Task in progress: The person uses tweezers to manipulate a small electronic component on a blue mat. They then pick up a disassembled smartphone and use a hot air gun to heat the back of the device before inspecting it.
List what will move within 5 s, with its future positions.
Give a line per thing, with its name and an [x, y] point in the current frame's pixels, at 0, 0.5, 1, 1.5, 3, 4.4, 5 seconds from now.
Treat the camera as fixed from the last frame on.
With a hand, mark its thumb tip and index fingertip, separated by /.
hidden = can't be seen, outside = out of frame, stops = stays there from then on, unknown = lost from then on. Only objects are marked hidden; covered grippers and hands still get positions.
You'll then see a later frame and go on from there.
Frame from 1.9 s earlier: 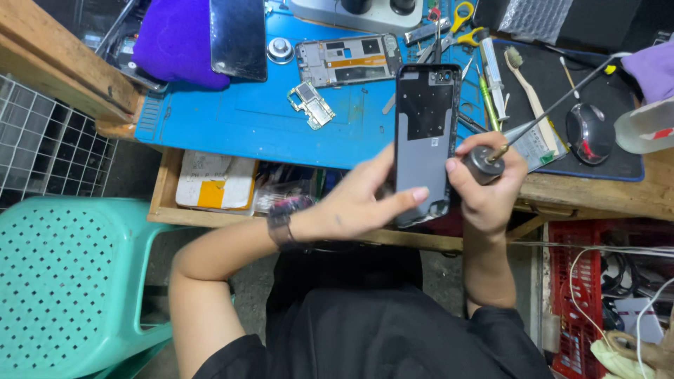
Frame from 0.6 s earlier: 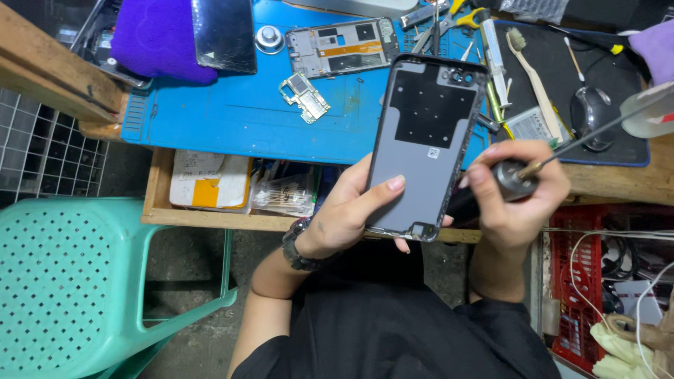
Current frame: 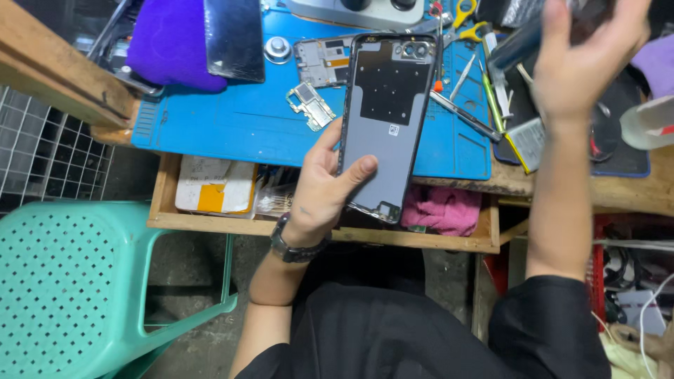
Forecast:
dark smartphone back cover: [385, 126] [402, 122] [397, 107] [431, 122] [469, 128] [448, 144] [444, 134]
black cylindrical rotary tool: [532, 37] [570, 42] [601, 46] [604, 54] stops
left hand: [374, 160]/[368, 113] [390, 146]/[384, 108] [383, 153]/[403, 107] [418, 163]/[423, 105] [455, 190]/[474, 143] [438, 208]/[468, 165] [444, 184]/[464, 133]

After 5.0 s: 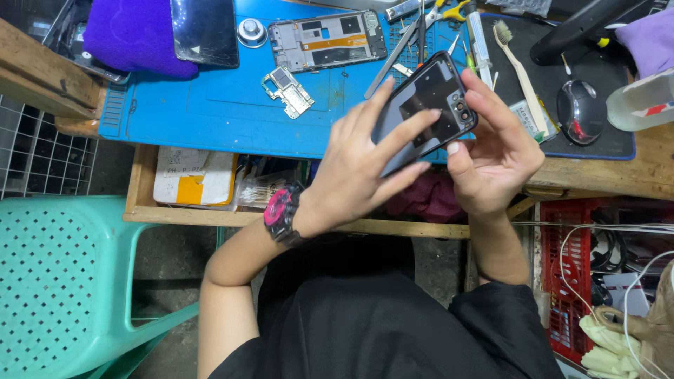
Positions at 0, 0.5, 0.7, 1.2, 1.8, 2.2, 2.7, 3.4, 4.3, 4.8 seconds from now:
dark smartphone back cover: [418, 118] [416, 121] [413, 123] [413, 122] [406, 127] [406, 126] [401, 121] [416, 106] [411, 117] [415, 122]
left hand: [420, 171]/[436, 116] [416, 170]/[448, 133] [415, 174]/[446, 133] [403, 167]/[420, 81] [407, 141]/[441, 105] [409, 143]/[440, 115] [424, 156]/[449, 152] [402, 133]/[452, 116] [434, 174]/[422, 84] [433, 172]/[432, 90]
right hand: [454, 141]/[473, 92] [462, 148]/[477, 107] [467, 150]/[476, 117] [477, 158]/[485, 129] [461, 155]/[463, 120] [463, 150]/[463, 127] [462, 176]/[460, 156] [424, 186]/[433, 122] [420, 165]/[428, 125] [423, 153]/[442, 127]

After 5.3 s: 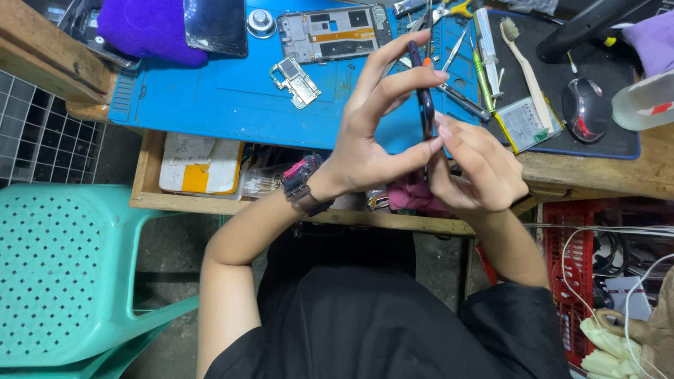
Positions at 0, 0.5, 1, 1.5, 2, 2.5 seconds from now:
dark smartphone back cover: [425, 108] [430, 115] [433, 114] [435, 122] [442, 138] [437, 141]
left hand: [438, 145]/[439, 79] [432, 157]/[445, 93] [427, 155]/[453, 99] [438, 168]/[466, 116] [442, 165]/[459, 95] [433, 165]/[459, 109]
right hand: [443, 138]/[448, 125] [448, 142]/[454, 147] [459, 155]/[476, 133] [456, 156]/[461, 138] [458, 167]/[471, 151] [454, 174]/[469, 163]

